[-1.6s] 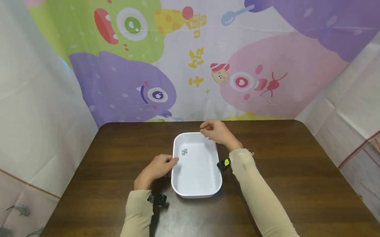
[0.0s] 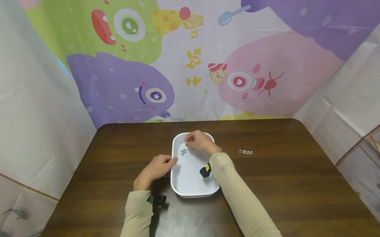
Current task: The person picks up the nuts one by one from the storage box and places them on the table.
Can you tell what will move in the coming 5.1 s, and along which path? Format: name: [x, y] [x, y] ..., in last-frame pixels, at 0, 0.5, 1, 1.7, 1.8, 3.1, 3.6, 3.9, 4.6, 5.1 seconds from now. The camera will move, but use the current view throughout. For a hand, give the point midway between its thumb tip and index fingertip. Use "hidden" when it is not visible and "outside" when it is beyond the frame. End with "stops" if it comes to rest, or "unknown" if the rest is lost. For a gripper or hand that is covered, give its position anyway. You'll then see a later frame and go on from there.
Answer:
small silver hex nut: [184, 150] [184, 150] [184, 150] [185, 151] [185, 151] [189, 146] [193, 143] [198, 139] [211, 135] [221, 134]
right hand: [184, 142] [184, 146] [183, 149] [186, 150] [186, 150] [188, 145] [190, 139] [196, 136] [208, 132] [218, 132]

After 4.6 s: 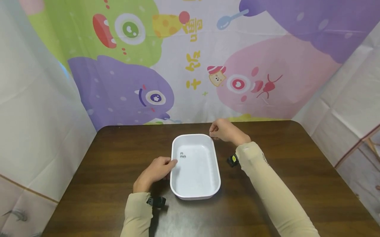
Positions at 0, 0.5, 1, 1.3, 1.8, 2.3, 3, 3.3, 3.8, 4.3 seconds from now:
small silver hex nut: [211, 136] [220, 135] [229, 137] [233, 139] [241, 144] [246, 148] [251, 151] [254, 153] stops
right hand: [208, 134] [217, 134] [226, 136] [230, 138] [236, 143] [242, 146] [247, 149] [250, 151] stops

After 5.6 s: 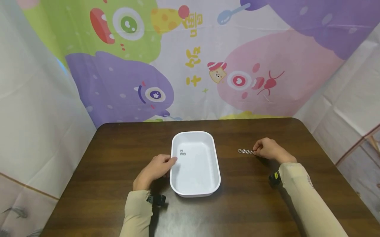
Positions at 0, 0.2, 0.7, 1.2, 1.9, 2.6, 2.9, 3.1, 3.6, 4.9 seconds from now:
right hand: [249, 150] [250, 150] [249, 150] [249, 145] [239, 134] [215, 125] [205, 125] [195, 127] [183, 138] [183, 152]

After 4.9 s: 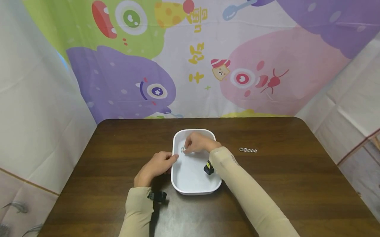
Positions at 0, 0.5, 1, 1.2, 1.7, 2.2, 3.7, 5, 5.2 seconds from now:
small silver hex nut: [185, 151] [185, 152] [187, 152] [188, 151] [189, 149] [194, 145] [236, 143] [255, 150] [258, 150]
right hand: [184, 149] [184, 151] [187, 151] [187, 149] [188, 148] [193, 143] [233, 141] [250, 148] [253, 149]

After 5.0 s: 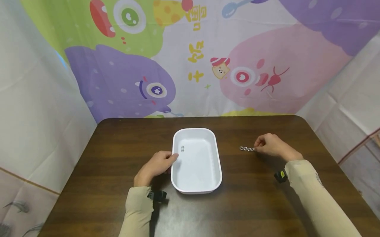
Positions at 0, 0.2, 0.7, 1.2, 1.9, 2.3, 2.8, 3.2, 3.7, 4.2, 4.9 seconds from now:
right hand: [250, 147] [253, 148] [254, 149] [254, 149] [254, 149] [254, 149] [254, 146] [252, 141] [241, 133] [222, 128] [204, 128]

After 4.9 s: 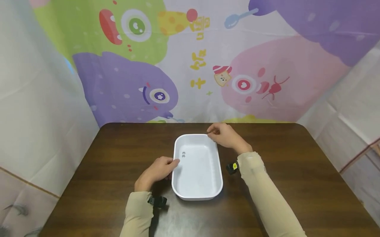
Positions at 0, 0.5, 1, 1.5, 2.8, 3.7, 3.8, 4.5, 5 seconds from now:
small silver hex nut: [183, 153] [183, 153] [183, 153] [183, 153] [183, 152] [188, 151] [189, 151] [199, 147] [218, 142]
right hand: [205, 133] [198, 134] [190, 138] [186, 142] [183, 151] [187, 149] [187, 149] [199, 146] [216, 141]

